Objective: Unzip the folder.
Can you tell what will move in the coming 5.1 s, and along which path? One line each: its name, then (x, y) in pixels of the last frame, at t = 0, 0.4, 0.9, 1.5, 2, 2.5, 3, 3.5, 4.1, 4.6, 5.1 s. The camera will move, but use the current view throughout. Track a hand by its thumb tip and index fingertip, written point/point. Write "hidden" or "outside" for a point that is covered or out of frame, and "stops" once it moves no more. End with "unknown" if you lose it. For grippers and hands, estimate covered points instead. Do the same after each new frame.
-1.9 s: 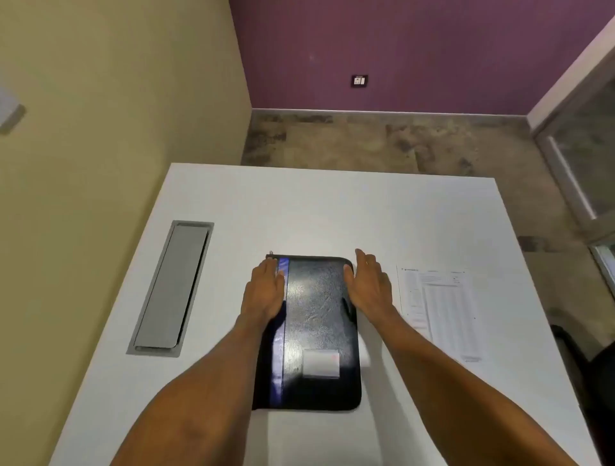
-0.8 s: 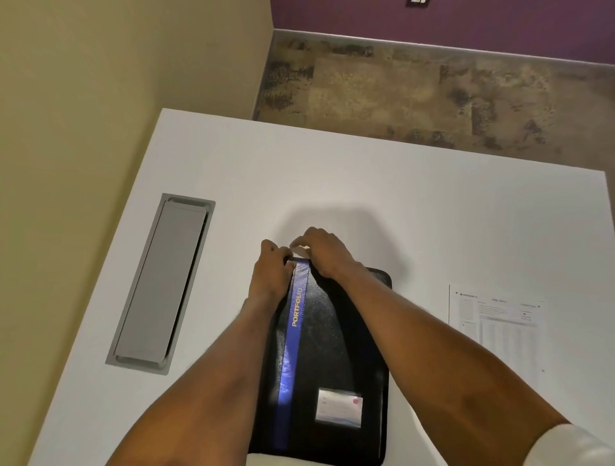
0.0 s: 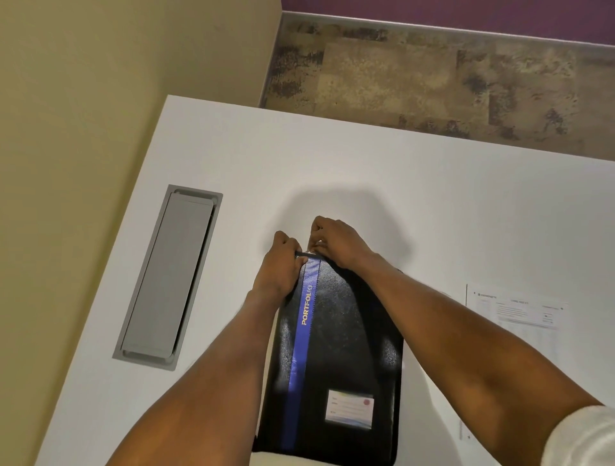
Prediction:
left hand: (302, 253)/(297, 255) (292, 250)/(292, 250) (293, 253)/(293, 256) (384, 267)/(382, 268) (384, 262)/(385, 267) (381, 266)/(385, 270) (379, 265)/(388, 267) (385, 263)/(389, 257) (379, 258)/(382, 261) (362, 275)/(362, 255) (297, 329)/(287, 313)
right hand: (315, 247)/(313, 251) (341, 253)/(341, 255) (401, 269)/(400, 272) (411, 285)/(408, 287) (415, 299)/(411, 299) (411, 372)/(410, 370) (404, 450)/(403, 453) outside outside/(272, 465) (373, 401)/(389, 390) (377, 380)/(396, 371)

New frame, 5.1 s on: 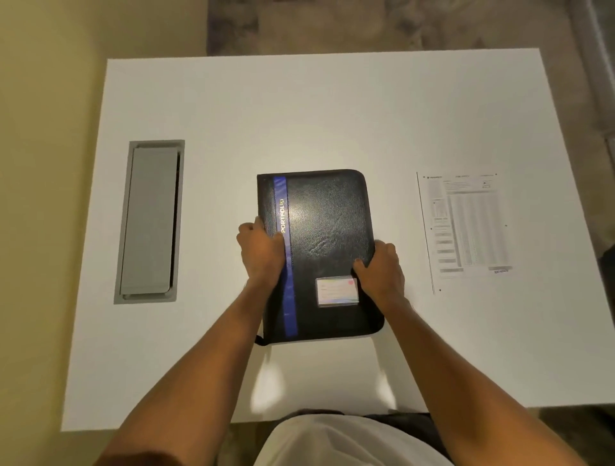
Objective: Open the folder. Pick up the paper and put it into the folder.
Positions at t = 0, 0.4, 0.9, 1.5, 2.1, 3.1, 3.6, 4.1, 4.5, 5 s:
black zip portfolio folder: (319, 255) (327, 247) (319, 248) (275, 260) (263, 255) stops
left hand: (277, 234)/(266, 225) (287, 228)/(275, 220) (301, 199)/(283, 189) (207, 218)/(206, 191) (158, 261)/(147, 260) (203, 289)/(176, 272) (268, 275)/(239, 250) (419, 252)/(393, 227) (450, 244)/(423, 221) (452, 217)/(422, 221)
right hand: (355, 259)/(370, 250) (365, 248)/(378, 242) (359, 227)/(364, 218) (321, 279)/(325, 250) (348, 311)/(351, 271) (353, 306)/(351, 268) (388, 291)/(397, 250) (484, 258)/(505, 223) (505, 238)/(519, 222) (506, 239)/(516, 221)

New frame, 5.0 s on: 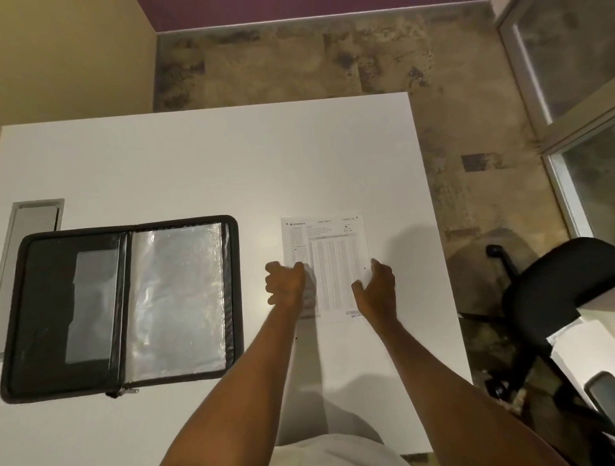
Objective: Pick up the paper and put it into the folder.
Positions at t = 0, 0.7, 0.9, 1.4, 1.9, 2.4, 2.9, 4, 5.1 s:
printed paper sheets: (329, 275) (329, 276) (329, 275) (321, 276) (295, 269) (296, 274) (303, 274) (172, 245) (225, 222)
left hand: (301, 266)/(283, 268) (289, 280)/(296, 277) (290, 274)/(293, 265) (277, 268)/(284, 256) (270, 284)/(266, 269) (271, 286)/(265, 272) (276, 289)/(271, 275) (133, 258)/(142, 248) (135, 238)/(141, 239)
right hand: (358, 285)/(373, 264) (358, 287)/(373, 265) (357, 281)/(374, 263) (343, 274)/(339, 255) (320, 281)/(321, 274) (312, 285)/(320, 273) (315, 287)/(322, 276) (183, 247)/(190, 234) (214, 222)/(251, 221)

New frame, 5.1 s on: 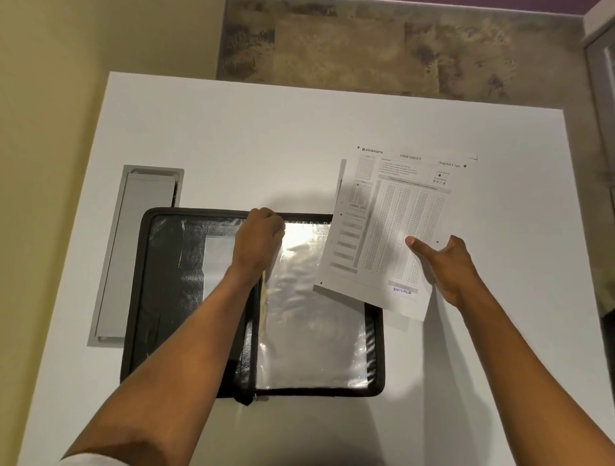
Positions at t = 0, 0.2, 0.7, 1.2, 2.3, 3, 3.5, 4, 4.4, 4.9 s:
printed paper sheets: (394, 231) (392, 226) (390, 205) (387, 148) (294, 152) (299, 167) (300, 167) (304, 169) (304, 172) (310, 182)
left hand: (277, 230)/(281, 232) (277, 230)/(284, 232) (284, 234)/(285, 235) (316, 239)/(316, 235) (342, 235)/(344, 229) (352, 242)/(360, 233) (360, 241)/(367, 237) (355, 269)/(360, 262) (354, 244)/(355, 245) (350, 246)/(355, 245)
right hand: (407, 233)/(423, 233) (405, 232)/(418, 228) (403, 217)/(414, 208) (399, 164)/(411, 155) (316, 157)/(315, 149) (316, 170)/(317, 164) (316, 171)/(315, 164) (323, 171)/(322, 165) (322, 172)/(323, 168) (321, 183)/(331, 183)

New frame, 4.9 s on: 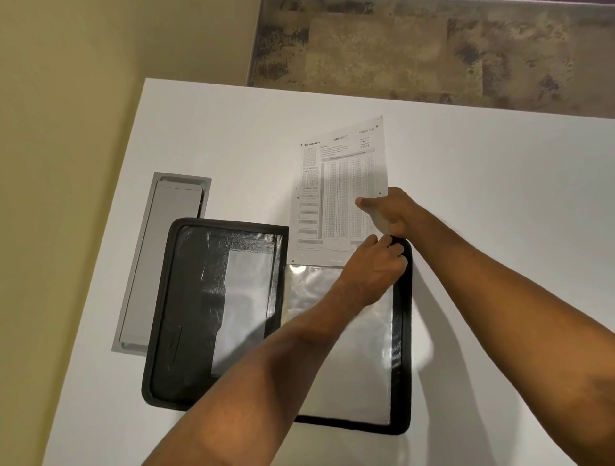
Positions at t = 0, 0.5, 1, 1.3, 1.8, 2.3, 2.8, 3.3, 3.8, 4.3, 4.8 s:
printed paper sheets: (339, 197) (339, 203) (341, 204) (338, 202) (339, 202) (338, 200) (339, 201) (341, 218) (339, 233) (337, 239) (334, 267)
left hand: (379, 270)/(385, 270) (383, 267)/(388, 266) (382, 264)/(389, 262) (377, 264)/(389, 257) (383, 259)/(387, 260) (382, 251)/(385, 253) (387, 239)/(388, 244) (387, 247)/(386, 248) (383, 247)/(390, 247) (386, 244)/(392, 246) (388, 246)/(394, 245)
right hand: (352, 199)/(361, 199) (353, 197)/(372, 205) (356, 197)/(375, 212) (355, 202)/(362, 201) (371, 220)/(365, 206) (370, 216)/(365, 204) (371, 217)/(368, 210) (373, 219)/(386, 223) (386, 231)/(395, 230) (387, 199)/(384, 193) (375, 211)/(377, 205)

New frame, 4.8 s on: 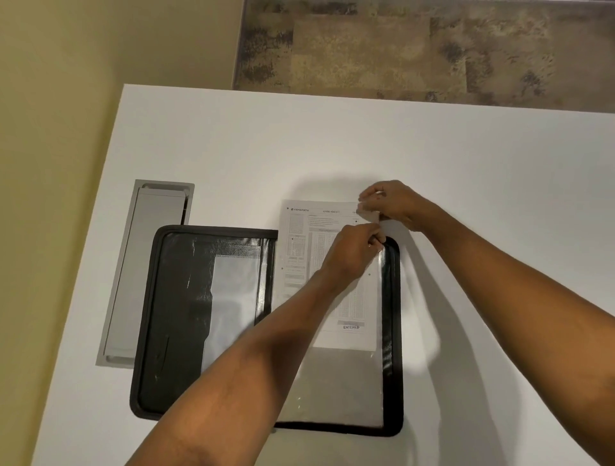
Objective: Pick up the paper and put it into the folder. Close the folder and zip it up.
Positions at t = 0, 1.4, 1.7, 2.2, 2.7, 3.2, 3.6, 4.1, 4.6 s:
black zip portfolio folder: (268, 326) (268, 326) (268, 326) (268, 326) (268, 326) (268, 321) (262, 341) (274, 395) (332, 338)
printed paper sheets: (322, 269) hidden (326, 341) (326, 341) (326, 341) (326, 341) (326, 341) (326, 341) hidden
left hand: (375, 246)/(380, 245) (380, 245)/(384, 245) (352, 256)/(358, 249) (320, 301)/(324, 277) (222, 301)/(205, 279) (170, 323)/(147, 317) (120, 327)/(115, 334) (197, 379)/(225, 370) (360, 395)/(361, 347)

